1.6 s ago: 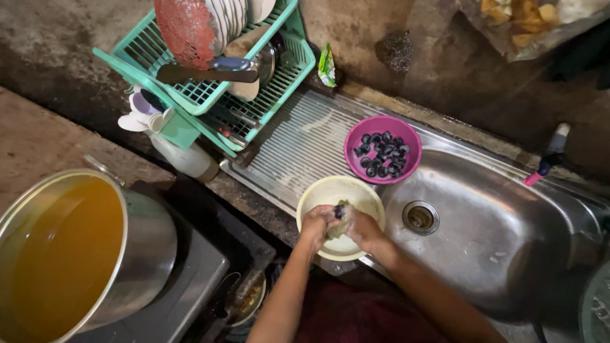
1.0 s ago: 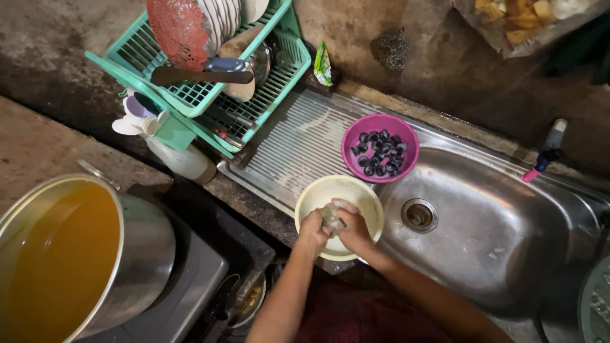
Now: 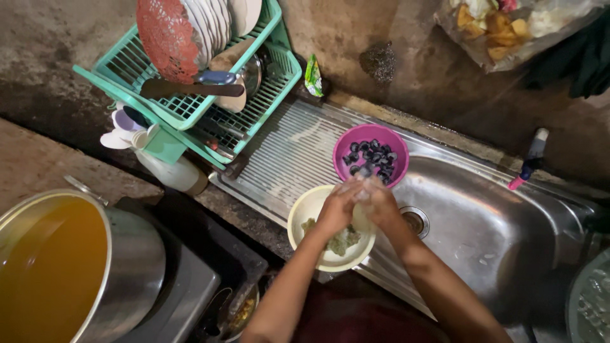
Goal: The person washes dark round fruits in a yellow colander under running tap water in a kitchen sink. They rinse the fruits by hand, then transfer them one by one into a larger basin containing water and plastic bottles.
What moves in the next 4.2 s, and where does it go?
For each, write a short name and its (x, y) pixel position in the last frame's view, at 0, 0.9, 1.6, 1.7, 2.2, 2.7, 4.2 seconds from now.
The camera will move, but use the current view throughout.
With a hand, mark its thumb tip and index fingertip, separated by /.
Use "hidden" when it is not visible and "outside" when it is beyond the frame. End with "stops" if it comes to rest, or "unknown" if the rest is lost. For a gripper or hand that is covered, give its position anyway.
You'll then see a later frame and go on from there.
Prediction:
pink plastic bowl: (371, 157) (373, 159) (414, 184) (412, 187) (387, 194) (391, 191) (319, 187)
green scouring cloth: (335, 238) (335, 238) (335, 238) (335, 238) (335, 238) (318, 224) (273, 208)
pile of dark round pieces: (371, 160) (371, 160) (414, 188) (413, 192) (388, 195) (391, 192) (311, 226)
left hand: (352, 202)/(362, 185) (359, 259)/(369, 251) (373, 260)/(368, 249) (376, 263)/(371, 251) (352, 233)/(343, 225) (331, 238)/(324, 214) (301, 203)/(287, 193)
right hand: (366, 182)/(359, 176) (387, 179)/(381, 180) (409, 227)/(412, 221) (420, 222)/(417, 219) (413, 230)/(410, 227) (408, 235)/(409, 231) (350, 203)/(350, 196)

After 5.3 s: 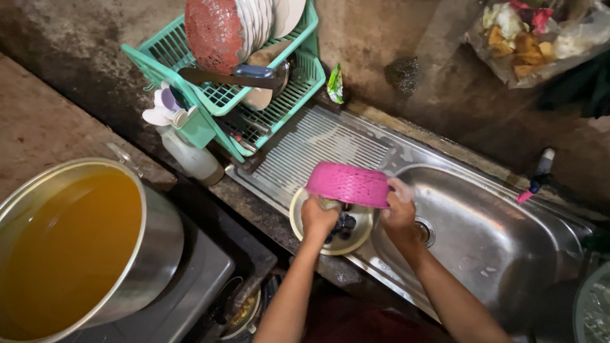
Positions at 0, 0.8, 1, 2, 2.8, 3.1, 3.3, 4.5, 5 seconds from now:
pale yellow plastic bowl: (332, 219) (332, 219) (331, 216) (391, 242) (480, 279) (485, 282) (484, 282) (503, 264) (495, 254)
pink plastic bowl: (349, 185) (366, 186) (389, 172) (375, 163) stops
green scouring cloth: (328, 203) (365, 195) (383, 181) (375, 171) stops
pile of dark round pieces: (342, 226) (342, 226) (332, 216) (390, 242) (479, 282) (489, 283) (486, 284) (501, 263) (491, 252)
left hand: (339, 205)/(326, 194) (340, 199)/(329, 183) (315, 216)/(298, 206) (356, 257)/(350, 233) (440, 287)/(439, 259) (446, 292)/(442, 265) (451, 293)/(443, 264) (484, 261)/(492, 253) (462, 254)/(454, 236)
right hand: (386, 201)/(380, 192) (391, 206)/(397, 201) (400, 201)/(399, 195) (401, 270)/(393, 250) (487, 308)/(488, 298) (503, 313)/(497, 302) (485, 303)/(483, 293) (490, 284)/(486, 278) (487, 290)/(482, 278)

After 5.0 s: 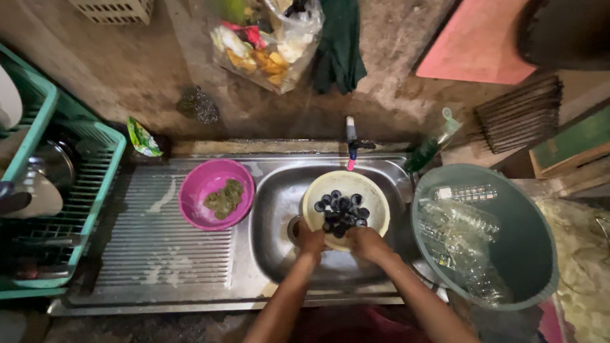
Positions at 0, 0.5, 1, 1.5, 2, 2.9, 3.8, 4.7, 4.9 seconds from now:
pale yellow plastic bowl: (346, 210) (345, 206) (348, 198) (355, 182) (353, 180) (345, 202) stops
pile of dark round pieces: (341, 212) (340, 207) (338, 198) (345, 182) (344, 178) (334, 200) stops
left hand: (324, 228)/(313, 216) (321, 229)/(312, 218) (327, 209)/(314, 202) (328, 194)/(310, 183) (330, 191)/(320, 181) (322, 210)/(315, 199) (337, 179)/(347, 181) (334, 182)/(328, 180) (319, 208)/(311, 207)
right hand: (353, 245)/(347, 235) (355, 241)/(347, 232) (356, 220)/(359, 215) (369, 157)/(372, 137) (369, 154)/(369, 148) (353, 177)/(352, 172) (346, 168)/(344, 165) (353, 173)/(352, 175) (357, 181)/(354, 180)

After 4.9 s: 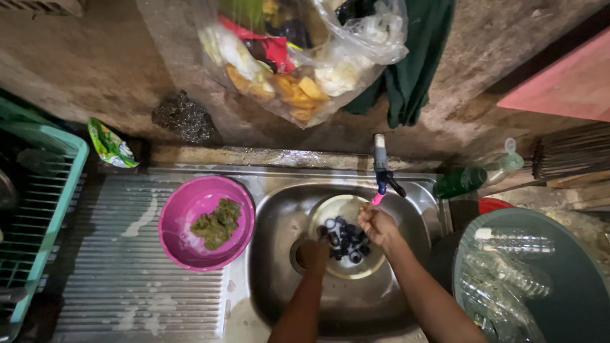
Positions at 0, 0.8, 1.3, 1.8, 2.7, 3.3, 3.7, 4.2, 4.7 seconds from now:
pale yellow plastic bowl: (349, 236) (367, 222) (368, 232) (364, 233) (357, 225) (370, 236) (362, 230) (371, 230) (362, 231)
left hand: (319, 236)/(310, 233) (340, 246)/(336, 229) (342, 257)/(341, 231) (337, 262)/(329, 236) (332, 259)/(322, 231) (350, 258)/(346, 241) (335, 261)/(332, 232) (343, 261)/(339, 231) (334, 263)/(330, 230)
right hand: (366, 208)/(364, 207) (354, 248)/(353, 219) (348, 242)/(352, 215) (355, 239)/(351, 220) (350, 230)/(368, 206) (341, 233)/(353, 208) (348, 245)/(357, 211) (341, 229)/(352, 205) (357, 262)/(359, 214)

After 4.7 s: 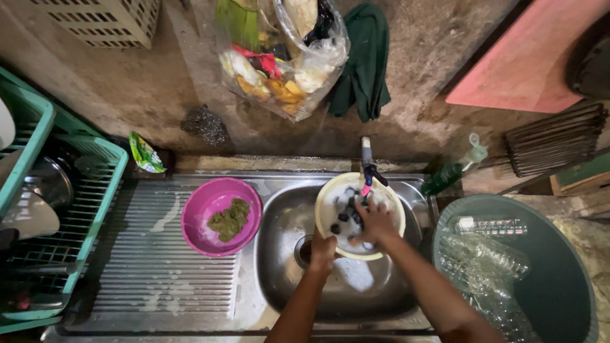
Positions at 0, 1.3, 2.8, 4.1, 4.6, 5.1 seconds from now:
pale yellow plastic bowl: (359, 216) (358, 219) (350, 238) (358, 239) (361, 238) (354, 229)
pile of dark round pieces: (351, 215) (345, 227) (339, 245) (338, 235) (336, 228) (337, 219)
left hand: (335, 242)/(331, 215) (333, 239)/(328, 221) (325, 261)/(321, 237) (332, 258)/(325, 220) (337, 253)/(326, 212) (342, 243)/(334, 204)
right hand: (356, 244)/(356, 202) (345, 234)/(351, 200) (346, 238)/(356, 212) (331, 246)/(344, 207) (329, 241)/(346, 203) (329, 228)/(351, 199)

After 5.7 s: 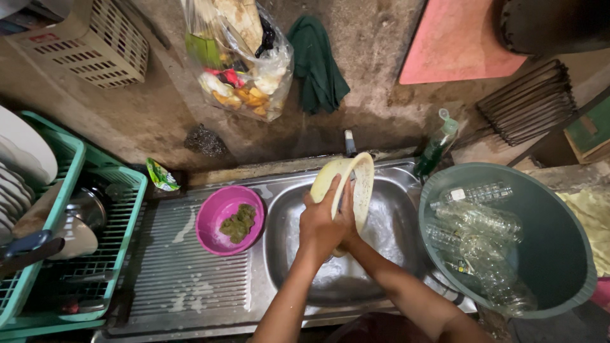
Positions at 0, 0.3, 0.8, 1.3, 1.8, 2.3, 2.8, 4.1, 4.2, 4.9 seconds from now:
pale yellow plastic bowl: (346, 195) (348, 195) (332, 210) (344, 221) (355, 205) (361, 219) (355, 204) stops
pile of dark round pieces: (325, 206) (324, 208) (323, 211) (348, 226) (358, 210) (363, 222) (354, 210) (353, 216) (351, 217) (349, 208)
black tap handle: (365, 155) (365, 155) (365, 155) (365, 155) (360, 163) stops
left hand: (344, 205)/(338, 175) (352, 197)/(346, 177) (309, 221)/(298, 192) (324, 242)/(319, 222) (334, 229)/(330, 214) (338, 241)/(333, 226) (333, 226)/(327, 214) (330, 227)/(323, 209) stops
right hand: (318, 210)/(346, 180) (317, 205)/(343, 179) (318, 216)/(331, 190) (359, 184)/(363, 166) (362, 170)/(363, 164) (370, 174)/(366, 165) (365, 173)/(365, 167) (345, 213)/(340, 198) (351, 217)/(347, 193) (334, 222)/(334, 196)

